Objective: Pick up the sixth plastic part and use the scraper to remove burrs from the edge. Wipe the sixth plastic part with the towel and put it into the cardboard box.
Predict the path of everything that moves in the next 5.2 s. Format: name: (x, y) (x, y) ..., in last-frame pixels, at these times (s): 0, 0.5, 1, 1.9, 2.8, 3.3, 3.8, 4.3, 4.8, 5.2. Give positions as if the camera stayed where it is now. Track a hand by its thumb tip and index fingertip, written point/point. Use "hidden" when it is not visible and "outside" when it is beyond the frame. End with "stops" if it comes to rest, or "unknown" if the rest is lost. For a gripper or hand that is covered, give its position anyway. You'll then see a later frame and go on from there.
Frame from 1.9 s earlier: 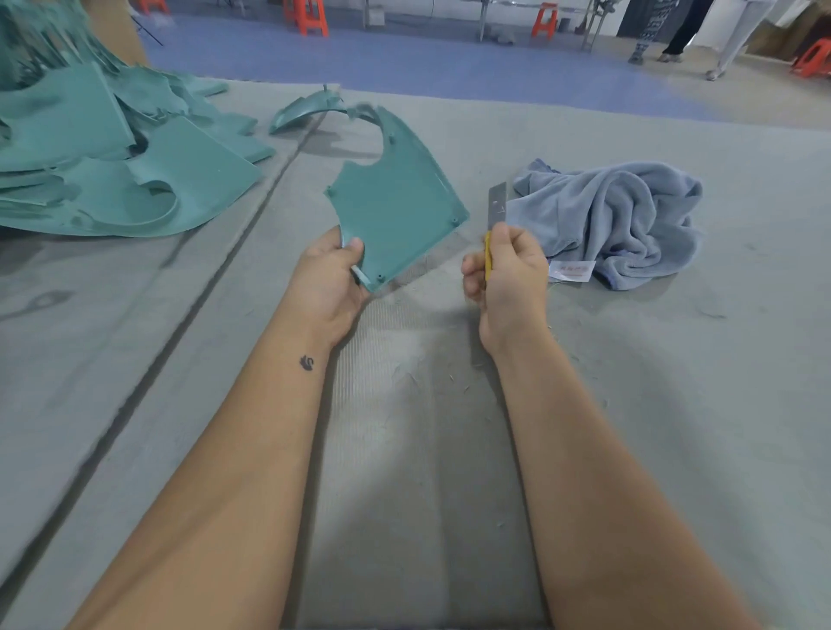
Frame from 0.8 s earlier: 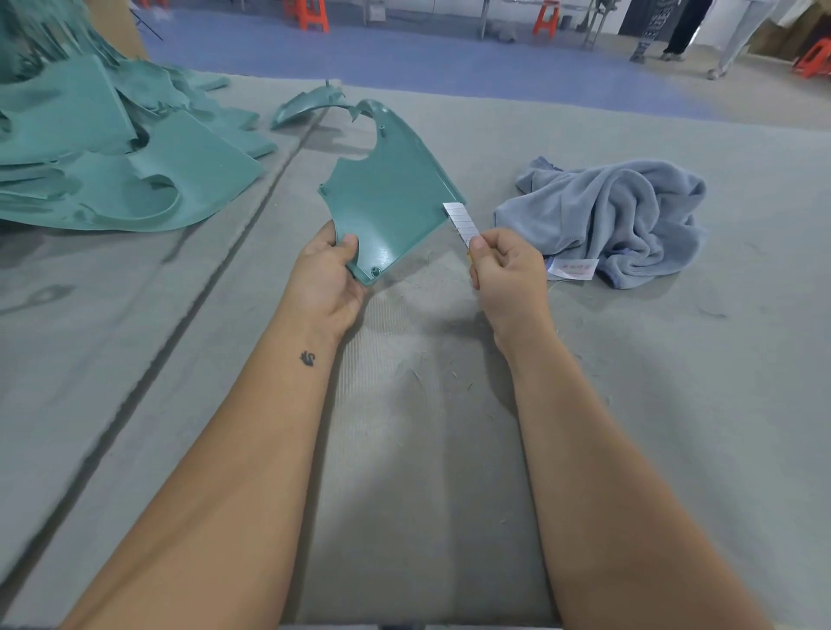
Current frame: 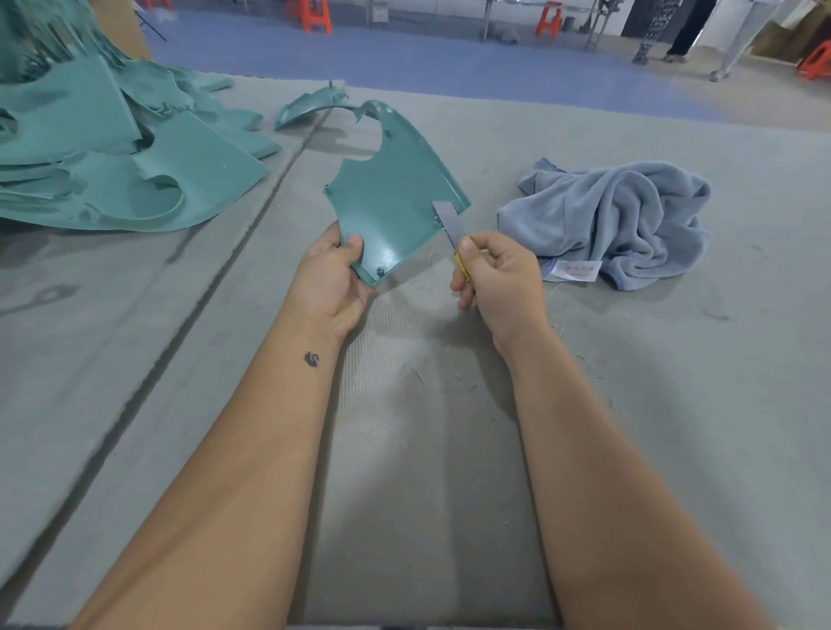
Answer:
teal plastic part with long thin arm: (392, 201) (397, 200) (392, 194) (374, 176) (370, 239) (379, 249) (371, 246) (349, 234) (348, 188) (402, 225)
scraper with yellow handle: (458, 247) (428, 262) (420, 266) (444, 277) (454, 290) (460, 297) (460, 297) hidden hidden hidden
blue-grey towel: (610, 222) (610, 222) (610, 222) (610, 222) (610, 222) (612, 220) (578, 252) (549, 258) (547, 262) (547, 234)
left hand: (364, 238)/(377, 213) (367, 240)/(384, 217) (363, 242)/(375, 214) (352, 230)/(357, 195) (320, 196)/(379, 204) (361, 246)/(370, 228) (360, 248)/(373, 229) (344, 242)/(349, 217) (321, 213)/(330, 178) (383, 239)/(386, 206)
right hand: (465, 240)/(456, 256) (439, 255)/(433, 272) (425, 266)/(425, 279) (456, 255)/(455, 269) (406, 289)/(416, 275) (542, 254)/(547, 241) (469, 226)/(468, 200) (585, 249)/(600, 237) (613, 270)/(610, 265) (555, 188)/(550, 158)

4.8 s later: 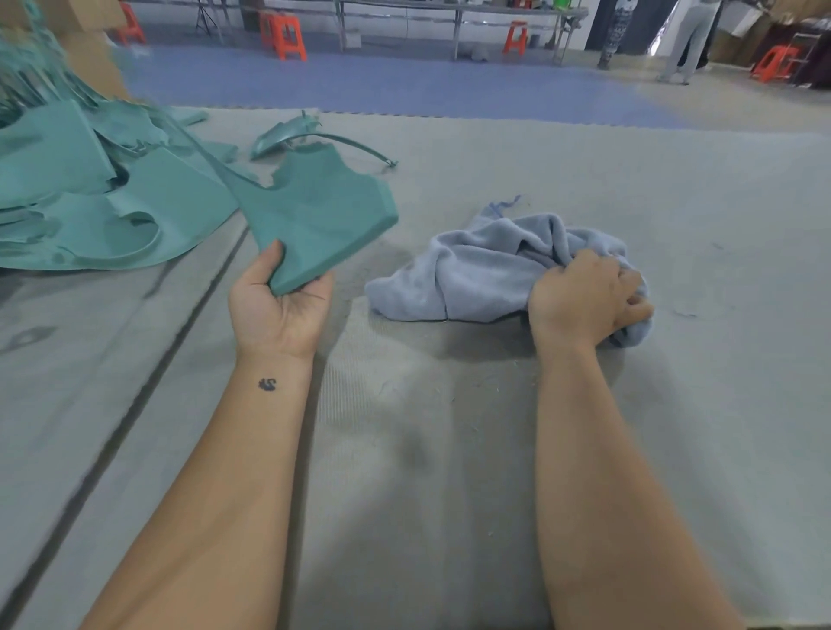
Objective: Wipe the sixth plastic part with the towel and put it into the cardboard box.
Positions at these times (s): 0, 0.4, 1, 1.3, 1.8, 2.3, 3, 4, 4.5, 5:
teal plastic part with long thin arm: (318, 214) (375, 247) (363, 248) (371, 254) (363, 219) (383, 247) (357, 265) (355, 303) (362, 311) (370, 312)
blue-grey towel: (517, 273) (506, 249) (508, 270) (535, 287) (484, 271) (524, 274) (504, 271) (488, 263) (502, 270) (507, 276)
left hand: (293, 241)/(300, 206) (356, 261)/(357, 229) (329, 250)/(367, 242) (330, 252)/(362, 238) (317, 236)/(385, 247) (361, 241)/(372, 229) (337, 238)/(375, 222) (348, 240)/(388, 246) (350, 252)/(373, 248) (356, 257)/(372, 246)
right hand: (580, 277)/(578, 271) (513, 205)/(506, 177) (390, 269)/(388, 271) (439, 265)/(439, 271) (355, 254)/(357, 259) (451, 211)/(458, 216) (386, 242)/(387, 236) (364, 230)/(368, 238) (381, 255)/(387, 268) (401, 262)/(406, 268)

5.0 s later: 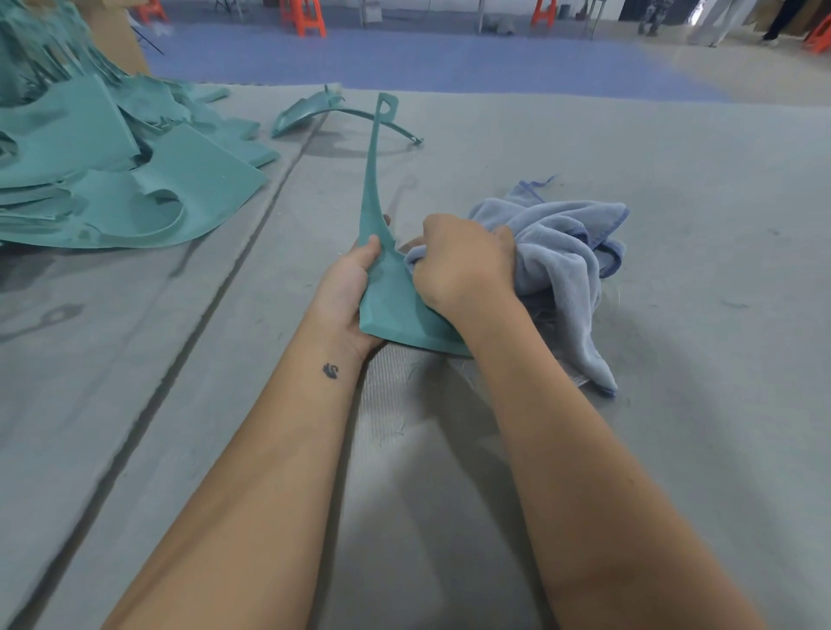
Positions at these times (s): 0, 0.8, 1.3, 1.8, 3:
teal plastic part with long thin arm: (396, 296) (391, 291) (380, 276) (381, 282) (376, 282)
blue-grey towel: (548, 260) (557, 264) (581, 256) (563, 253) (549, 254)
left hand: (382, 239)/(400, 227) (364, 233)/(379, 215) (349, 226)/(339, 198) (351, 228)/(343, 195) (337, 236)/(337, 217)
right hand: (430, 244)/(435, 251) (450, 246)/(446, 246) (475, 210)/(483, 218) (440, 272)/(431, 279) (440, 328)/(446, 313)

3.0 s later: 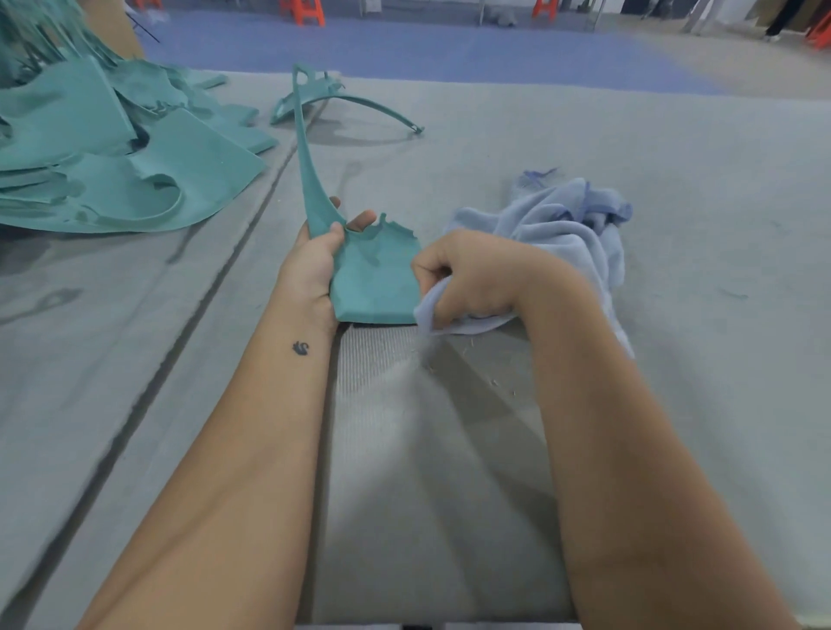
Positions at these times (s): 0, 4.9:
right hand: (442, 316)/(448, 300) (467, 197)/(489, 218)

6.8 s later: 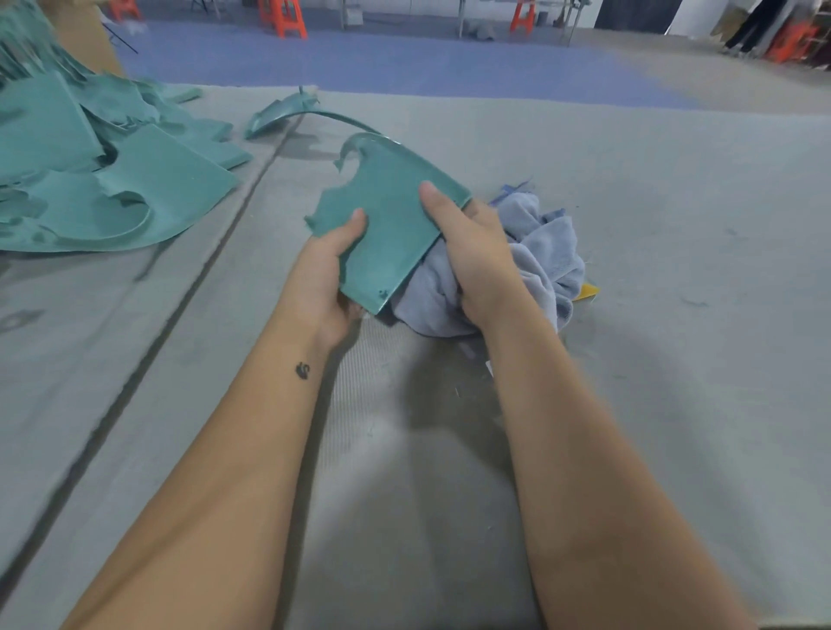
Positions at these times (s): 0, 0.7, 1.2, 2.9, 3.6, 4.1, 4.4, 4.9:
teal plastic part with long thin arm: (390, 221) (360, 257) (373, 258) (396, 279) (348, 269) (352, 246) (365, 188) (392, 191)
blue-grey towel: (522, 266) (509, 272) (518, 263) (572, 271) (544, 276) stops
left hand: (367, 214)/(387, 209) (346, 224)/(395, 228) (346, 238)/(380, 237) (369, 226)/(373, 254) (317, 248)/(340, 243) (316, 223)/(327, 205) (341, 221)/(320, 200) (315, 227)/(315, 218)
right hand: (418, 196)/(404, 200) (378, 232)/(382, 232) (410, 222)/(412, 209) (495, 200)/(503, 192) (378, 227)/(384, 190) (423, 203)/(406, 197) (379, 267)/(367, 240) (394, 233)/(396, 224)

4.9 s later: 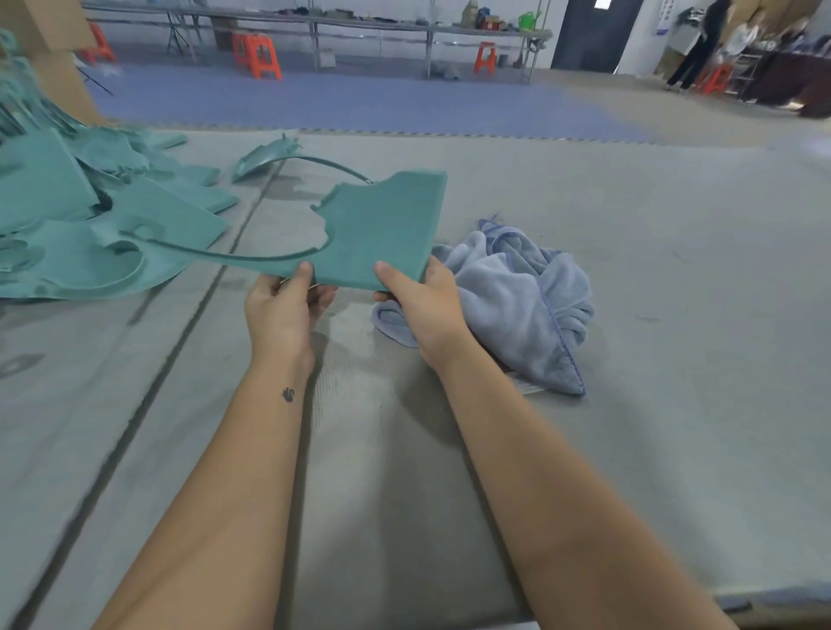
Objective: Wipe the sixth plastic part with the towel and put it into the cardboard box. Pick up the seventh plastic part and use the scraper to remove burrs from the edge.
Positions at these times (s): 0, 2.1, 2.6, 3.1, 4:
teal plastic part with long thin arm: (158, 223) (158, 223) (158, 223) (157, 219) (194, 206)
left hand: (307, 265)/(307, 257) outside (299, 311)/(320, 314) (206, 276)/(224, 267) (185, 301)/(198, 256)

